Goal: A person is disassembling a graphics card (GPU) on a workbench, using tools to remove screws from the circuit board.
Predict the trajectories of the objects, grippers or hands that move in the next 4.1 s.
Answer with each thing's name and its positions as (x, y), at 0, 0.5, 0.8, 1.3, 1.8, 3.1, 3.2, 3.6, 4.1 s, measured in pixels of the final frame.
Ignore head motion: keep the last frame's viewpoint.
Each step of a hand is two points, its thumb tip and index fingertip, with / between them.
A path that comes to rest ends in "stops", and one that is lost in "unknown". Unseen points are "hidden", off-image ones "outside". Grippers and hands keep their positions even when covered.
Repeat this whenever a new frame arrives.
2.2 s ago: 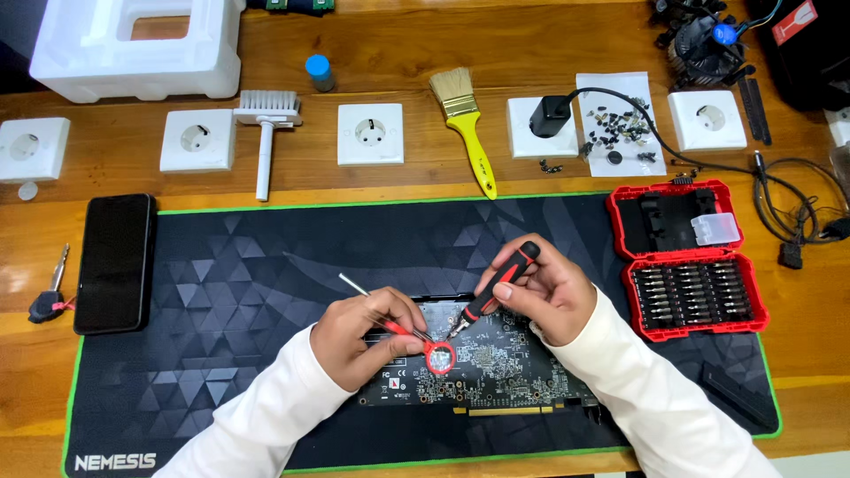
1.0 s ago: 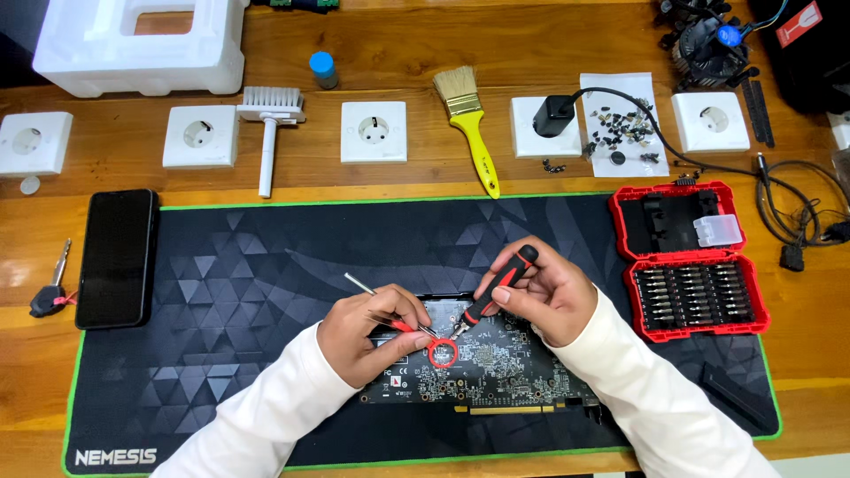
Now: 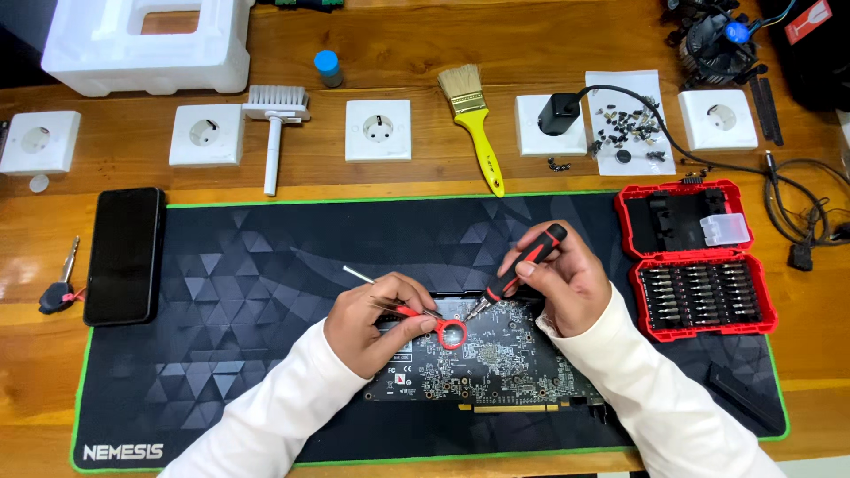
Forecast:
red magnifier tweezers: (418, 317) (425, 317) (424, 316) (398, 301) (392, 296) (426, 306) stops
thin silver metal pick: (386, 292) (396, 293) (395, 292) (359, 272) (353, 268) (400, 285) stops
left hand: (434, 319)/(419, 316) (441, 320)/(424, 317) (442, 321)/(425, 316) (410, 304)/(395, 301) (400, 296)/(385, 293) (443, 309)/(425, 308) (442, 308)/(424, 307) (444, 314)/(426, 311) (446, 317)/(428, 312)
right hand: (520, 264)/(523, 243) (517, 268)/(520, 245) (519, 267)/(521, 245) (535, 250)/(531, 231) (519, 261)/(521, 242) stops

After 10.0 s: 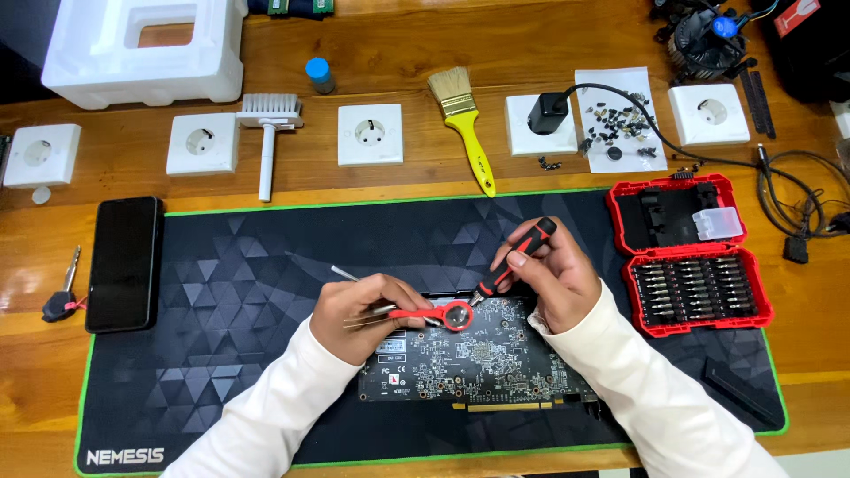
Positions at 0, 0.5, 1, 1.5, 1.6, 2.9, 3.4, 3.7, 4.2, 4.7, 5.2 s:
red and black screwdriver: (513, 262) (518, 274) (505, 289) (328, 322) (349, 301) hidden hidden hidden (450, 248) stops
red magnifier tweezers: (416, 315) (421, 319) (417, 316) (423, 332) (425, 335) (416, 331) (417, 327) (420, 320) (478, 340) (478, 402) (475, 392)
thin silver metal pick: (377, 293) (381, 295) (374, 292) hidden hidden (379, 313) (376, 306) (373, 302) (343, 261) (350, 266) (350, 269)
left hand: (432, 319)/(416, 314) (439, 327)/(422, 320) (428, 320)/(414, 314) (397, 325)/(384, 332) (405, 330)/(398, 330) (426, 340)/(418, 329) (421, 331)/(425, 315) (410, 312)/(413, 291) (367, 257)/(369, 246) (364, 265)/(358, 265) (482, 419)/(485, 407)
right hand: (514, 257)/(514, 238) (520, 255)/(512, 244) (466, 314)/(474, 299) (363, 314)/(373, 299) (367, 313)/(380, 293) (388, 258)/(395, 245) (372, 315)/(376, 300) (396, 294)/(402, 274) (523, 354)/(532, 365) (519, 453)/outside (495, 447)/(510, 472)

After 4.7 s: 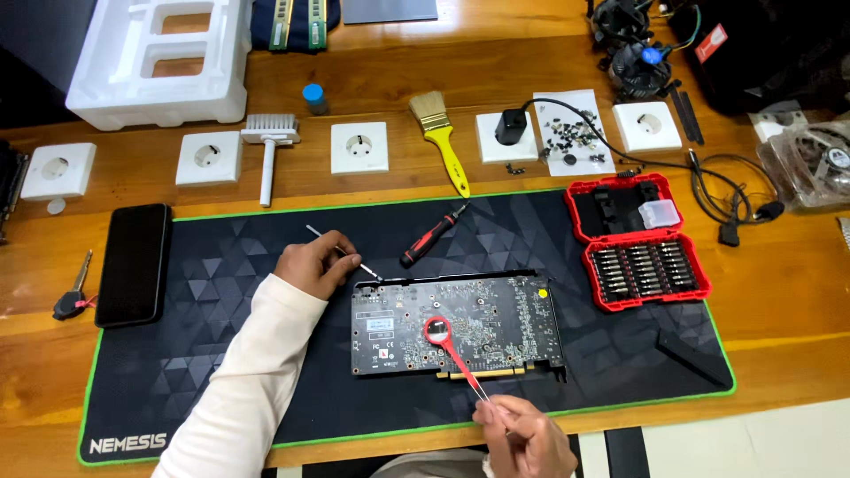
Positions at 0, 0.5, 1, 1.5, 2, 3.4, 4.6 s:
red magnifier tweezers: (458, 362) (454, 347) (439, 348) (438, 354) (435, 353) (431, 347) (422, 349)
left hand: (356, 259)/(350, 259) (460, 365)/(462, 354) (436, 354)/(435, 350) (438, 363)/(434, 359) (433, 362)/(436, 353) (426, 376)/(428, 341) (420, 377)/(416, 351)
right hand: (495, 402)/(503, 427) (473, 398)/(488, 419) (444, 415)/(460, 412) (436, 402)/(446, 387) (436, 393)/(451, 402) (427, 398)/(432, 384) (425, 393)/(426, 381)

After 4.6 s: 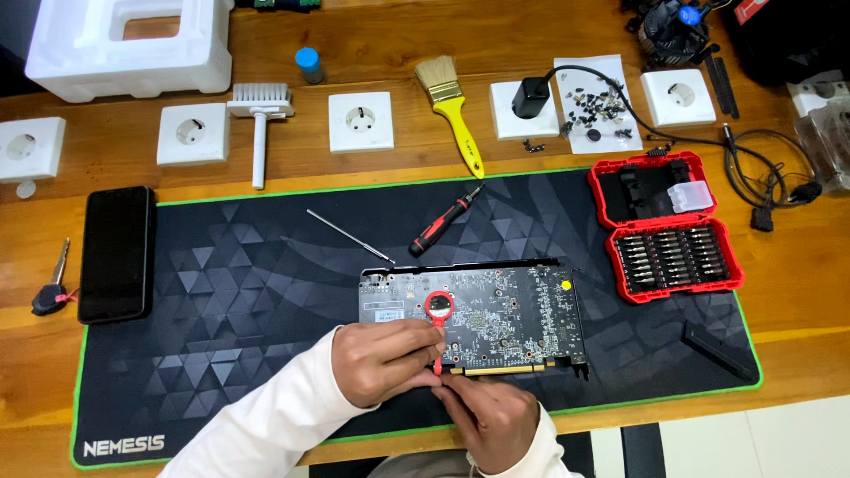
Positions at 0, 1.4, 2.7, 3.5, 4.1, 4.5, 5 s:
red and black screwdriver: (446, 219) (446, 219) (446, 219) (446, 219) (535, 148) (520, 229) (508, 254)
thin silver metal pick: (351, 236) (351, 236) (351, 236) (345, 237) (323, 221) (332, 268) (372, 289)
left hand: (440, 381)/(434, 352) (444, 383)/(440, 364) (443, 380)/(436, 365) (328, 223)/(325, 226) (294, 223)/(288, 217) (301, 237)/(312, 243) (365, 266)/(364, 270)
right hand: (442, 392)/(442, 378) (444, 400)/(444, 388) (449, 399)/(450, 394) (495, 237)/(466, 222) (507, 169)/(510, 152) (516, 234)/(512, 223) (502, 260)/(498, 247)

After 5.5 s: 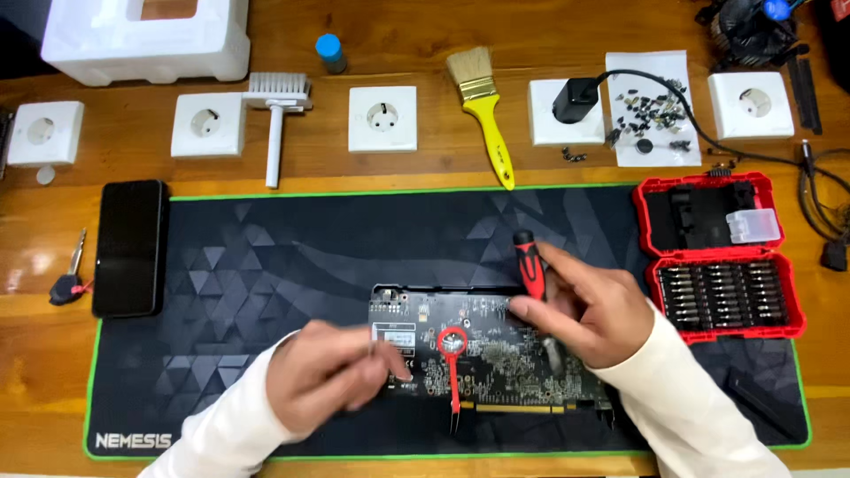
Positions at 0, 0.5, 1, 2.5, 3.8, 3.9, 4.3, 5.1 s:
red and black screwdriver: (538, 295) (486, 236) (502, 238) (502, 238) (526, 277) (523, 276) (514, 283) (514, 282)
thin silver metal pick: (379, 365) (410, 442) (409, 429) (401, 431) (385, 297) (389, 298) stops
left hand: (373, 361)/(398, 379) (466, 441)/(463, 394) (464, 422)/(454, 387) (467, 451)/(458, 394) (401, 309)/(398, 299) (406, 312)/(402, 302) (411, 310)/(408, 300) (412, 311)/(410, 301)
right hand: (520, 308)/(528, 247) (489, 238)/(475, 203) (467, 354)/(436, 317) (471, 367)/(430, 323) (519, 292)/(522, 261) (521, 285)/(523, 262) (515, 292)/(522, 259) (516, 294)/(518, 264)

